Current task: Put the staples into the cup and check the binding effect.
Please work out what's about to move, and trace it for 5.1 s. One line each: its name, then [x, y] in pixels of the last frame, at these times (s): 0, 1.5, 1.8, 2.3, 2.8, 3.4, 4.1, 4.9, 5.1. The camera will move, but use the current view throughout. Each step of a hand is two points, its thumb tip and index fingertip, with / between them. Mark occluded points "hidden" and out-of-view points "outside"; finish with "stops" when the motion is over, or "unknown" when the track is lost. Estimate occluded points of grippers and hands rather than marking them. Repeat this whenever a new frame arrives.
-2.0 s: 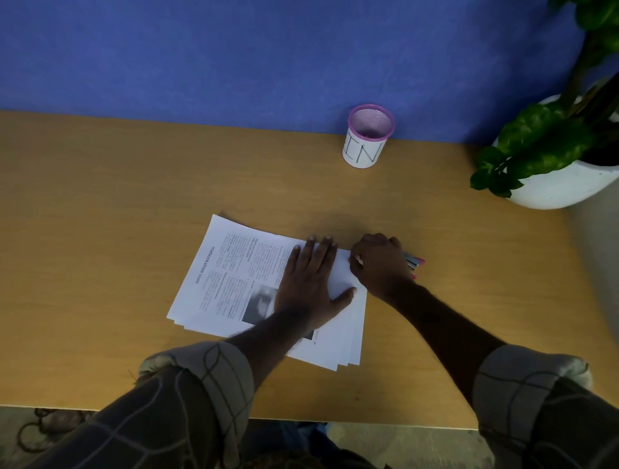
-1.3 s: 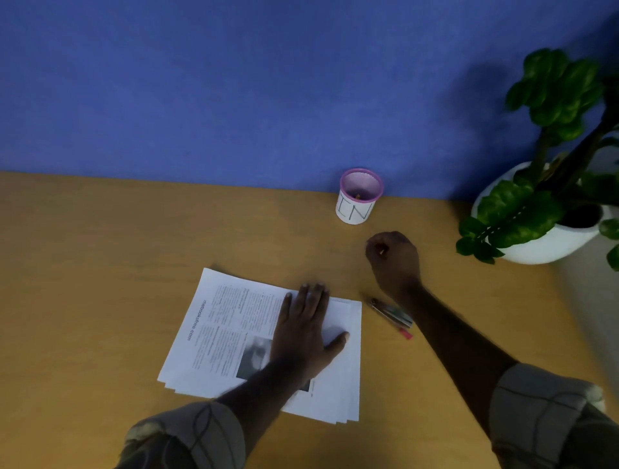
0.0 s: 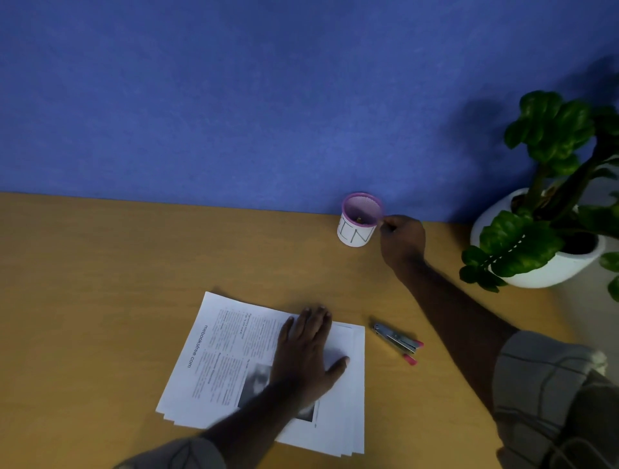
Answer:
stack of printed paper sheets: [263, 372] [270, 391] [288, 347] [336, 300] [333, 303] [280, 254] [315, 324] [308, 285] [310, 287]
left hand: [348, 355]/[328, 313] [306, 357]/[295, 344] [303, 320]/[289, 309] [311, 293]/[314, 276] [306, 329]/[306, 324] [273, 293]/[275, 274] [237, 290]/[258, 297] [273, 322]/[266, 317] [269, 322]/[263, 320]
right hand: [384, 223]/[378, 226] [376, 336]/[379, 331] [410, 315]/[403, 318] [375, 319]/[373, 300] [362, 339]/[363, 328] [377, 334]/[367, 323] [393, 364]/[380, 334] [354, 350]/[362, 333] [357, 353]/[364, 339]

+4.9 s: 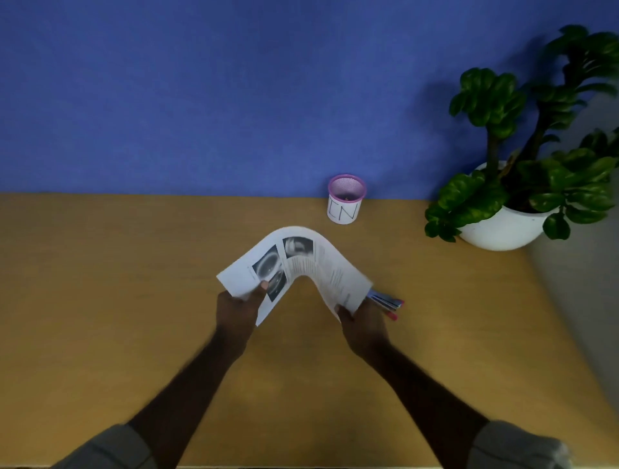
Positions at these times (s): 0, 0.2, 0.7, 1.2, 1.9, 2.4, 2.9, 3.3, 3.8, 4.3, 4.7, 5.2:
stack of printed paper sheets: [300, 257] [302, 260] [312, 270] [316, 275] [297, 286] [273, 316] [265, 334] [262, 339] [269, 319] [281, 279] [231, 230] [231, 200]
small pink and silver stapler: [386, 303] [386, 303] [386, 303] [386, 303] [386, 303] [371, 294] [375, 317] [370, 327] [380, 273] [471, 210] hidden hidden
left hand: [267, 282]/[261, 277] [264, 283]/[259, 281] [259, 252]/[253, 253] [275, 226]/[271, 201] [266, 227]/[273, 235] [283, 255]/[285, 258] [290, 272]/[292, 277] [288, 278]/[291, 282] [294, 246]/[292, 258] [309, 177]/[303, 201] [307, 99]/[300, 132] [302, 68]/[298, 104]
right hand: [339, 306]/[348, 294] [343, 310]/[350, 300] [359, 265]/[407, 228] [344, 256]/[338, 250] [326, 287]/[323, 274] [371, 302]/[368, 287] [383, 305]/[373, 286] [373, 336]/[358, 317] [374, 262]/[360, 257] [401, 194]/[375, 209] [377, 152]/[359, 136] [326, 126]/[340, 121]

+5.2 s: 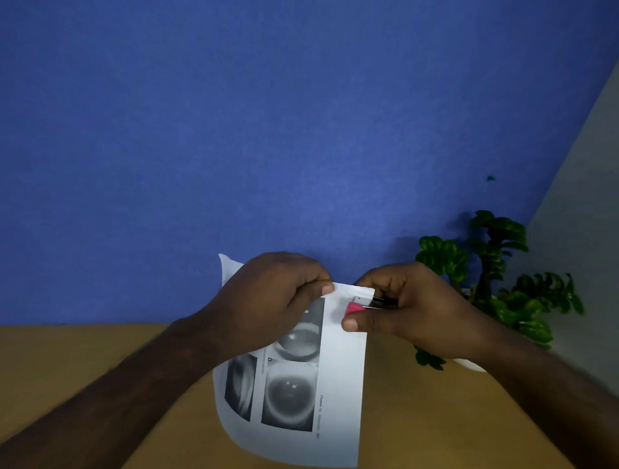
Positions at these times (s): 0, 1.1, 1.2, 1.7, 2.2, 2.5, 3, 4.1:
stack of printed paper sheets: [280, 363] [260, 361] [268, 358] [292, 349] [304, 341] [306, 336] [296, 350] [282, 377]
small pink and silver stapler: [371, 305] [381, 324] [392, 351] [403, 439] [397, 438] stops
left hand: [327, 281]/[321, 293] [293, 283]/[292, 294] [290, 281]/[289, 293] [261, 291]/[268, 303] [250, 298]/[265, 301] [253, 291]/[266, 294] [254, 367]/[262, 360] [248, 382]/[247, 377]
right hand: [344, 319]/[349, 307] [353, 319]/[367, 312] [369, 338]/[384, 339] [384, 403]/[400, 399] [347, 390]/[355, 348] [331, 365]/[326, 342] [323, 363]/[321, 348] [317, 395]/[321, 385]

